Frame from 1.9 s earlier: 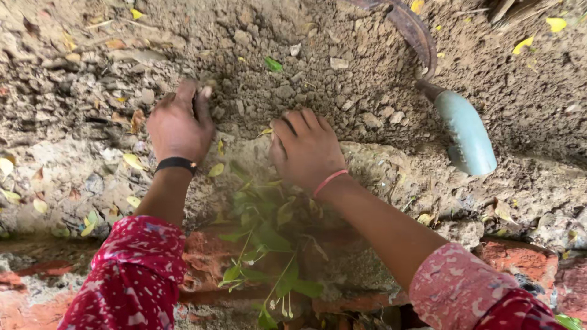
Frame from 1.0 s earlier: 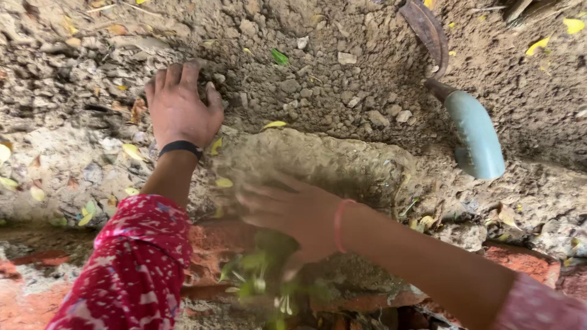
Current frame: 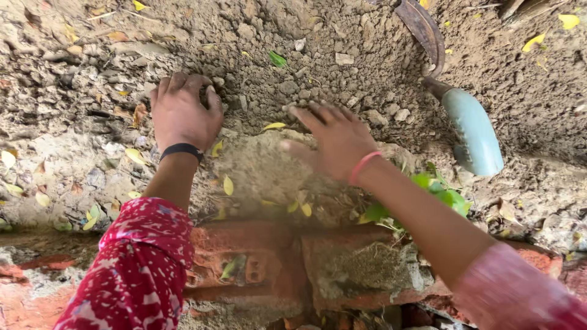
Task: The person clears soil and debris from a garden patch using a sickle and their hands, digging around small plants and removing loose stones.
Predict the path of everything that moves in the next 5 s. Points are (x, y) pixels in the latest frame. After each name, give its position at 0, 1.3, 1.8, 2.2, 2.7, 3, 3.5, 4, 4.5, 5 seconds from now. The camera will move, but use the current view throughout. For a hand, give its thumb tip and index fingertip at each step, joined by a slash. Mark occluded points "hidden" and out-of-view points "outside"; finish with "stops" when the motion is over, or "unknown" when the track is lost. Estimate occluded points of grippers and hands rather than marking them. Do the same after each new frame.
left hand: (212, 93)/(203, 84) (192, 91)/(198, 79) (191, 92)/(195, 79) (225, 111)/(212, 81) (146, 83)/(118, 58) (165, 95)/(142, 81) (184, 102)/(159, 84) (173, 75)/(180, 66) (176, 69)/(145, 24) (234, 97)/(224, 84)
right hand: (289, 150)/(298, 107) (287, 145)/(307, 116) (288, 147)/(308, 118) (289, 146)/(309, 116) (288, 144)/(307, 113) (285, 143)/(306, 113) (287, 145)/(307, 117) stops

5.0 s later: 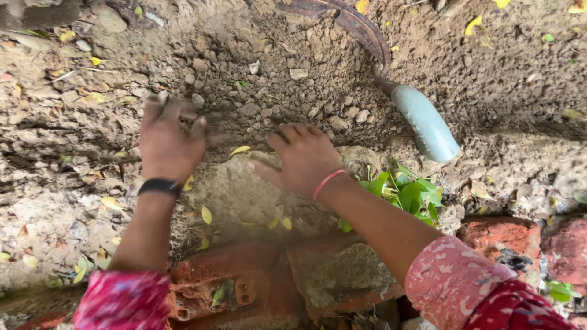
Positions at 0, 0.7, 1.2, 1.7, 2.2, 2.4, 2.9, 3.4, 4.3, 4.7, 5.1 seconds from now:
left hand: (198, 126)/(187, 115) (203, 140)/(222, 151) (248, 111)/(218, 91) (226, 105)/(228, 99) (206, 111)/(194, 80) (210, 106)/(203, 85) (202, 110)/(201, 90) (214, 103)/(213, 97) (210, 118)/(216, 94) (220, 108)/(229, 103) (221, 120)/(226, 93)

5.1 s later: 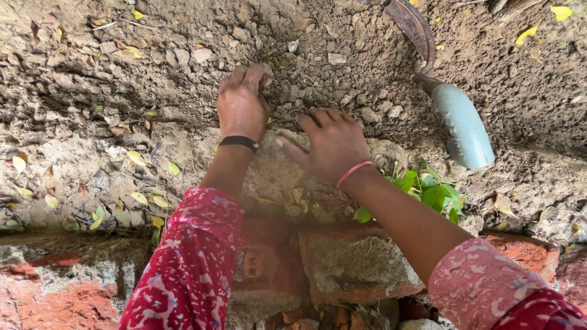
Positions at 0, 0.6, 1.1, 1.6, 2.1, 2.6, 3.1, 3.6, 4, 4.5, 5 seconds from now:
left hand: (252, 96)/(262, 70) (258, 88)/(264, 64) (223, 84)/(214, 61) (202, 118)/(187, 105) (198, 117)/(188, 104) (205, 118)/(196, 104) (206, 122)/(192, 106) stops
right hand: (282, 145)/(303, 116) (283, 145)/(303, 117) (286, 148)/(304, 121) (291, 115)/(311, 84) (231, 118)/(226, 91) (351, 96)/(367, 63) (332, 108)/(338, 108) (334, 115)/(335, 102) (344, 106)/(342, 91) (347, 105)/(346, 97) (345, 99)/(345, 91)

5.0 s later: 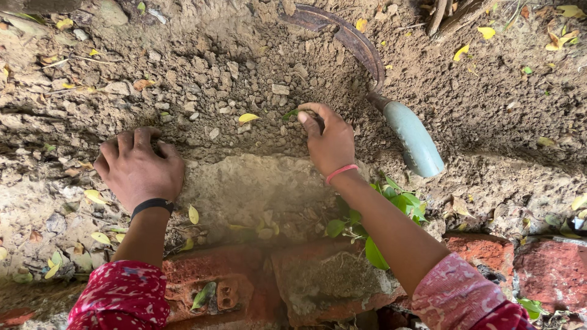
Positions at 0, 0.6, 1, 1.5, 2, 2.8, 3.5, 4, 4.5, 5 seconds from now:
small yellow leaf: (247, 117) (247, 117) (247, 117) (249, 120) (265, 181) (271, 245) stops
flat pale rectangular stone: (281, 89) (281, 89) (281, 89) (281, 89) (281, 89) (315, 71) (321, 82) (325, 91) stops
right hand: (302, 116)/(302, 109) (309, 121)/(312, 103) (297, 116)/(305, 87) (269, 118)/(254, 105) (268, 159)/(256, 147) (282, 115)/(281, 90) (285, 84)/(297, 67) (291, 123)/(300, 92) (302, 120)/(304, 111) (292, 134)/(291, 129)

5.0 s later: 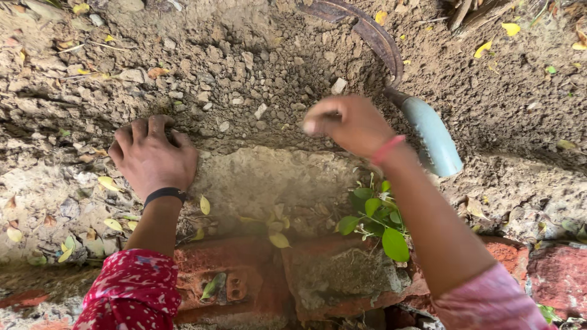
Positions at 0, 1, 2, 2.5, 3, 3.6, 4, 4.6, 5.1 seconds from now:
left hand: (175, 137)/(161, 122) (180, 136)/(160, 120) (210, 92)/(166, 54) (254, 109)/(230, 98) (241, 104)/(234, 105) (181, 102)/(174, 100) (189, 101)/(175, 95) (186, 104)/(179, 102) (180, 102)/(172, 95)
right hand: (307, 129)/(305, 124) (285, 148)/(290, 123) (291, 149)/(295, 132) stops

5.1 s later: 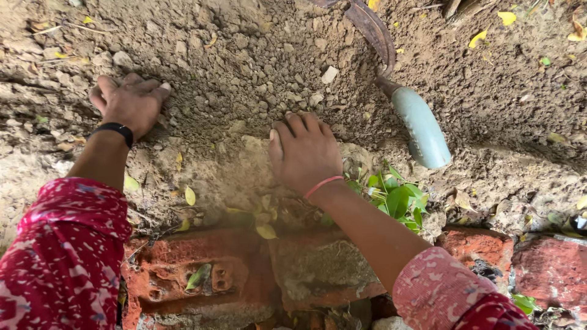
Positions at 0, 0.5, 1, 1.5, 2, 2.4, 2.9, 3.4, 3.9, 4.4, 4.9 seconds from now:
sickle with pale blue handle: (391, 90) (391, 90) (391, 90) (391, 90) (391, 90) (391, 90) (381, 90) (395, 70) (385, 110) (415, 116) (471, 82)
left hand: (165, 93)/(158, 85) (184, 88)/(167, 81) (205, 94)/(194, 104) (158, 81)/(111, 59) (232, 39)/(207, 18) (219, 107)/(212, 108) (220, 107)/(214, 109) (216, 104)/(213, 108) (218, 104)/(204, 82) (217, 106)/(205, 84) (218, 108)/(206, 88)
right hand: (275, 140)/(281, 125) (274, 139)/(280, 123) (274, 138)/(281, 124) (270, 141)/(276, 123) (270, 135)/(277, 122) (271, 134)/(277, 115) (370, 115)/(390, 85) (398, 111)/(416, 92) (409, 134)/(407, 111) (439, 135)/(435, 117) (473, 107)/(476, 99)

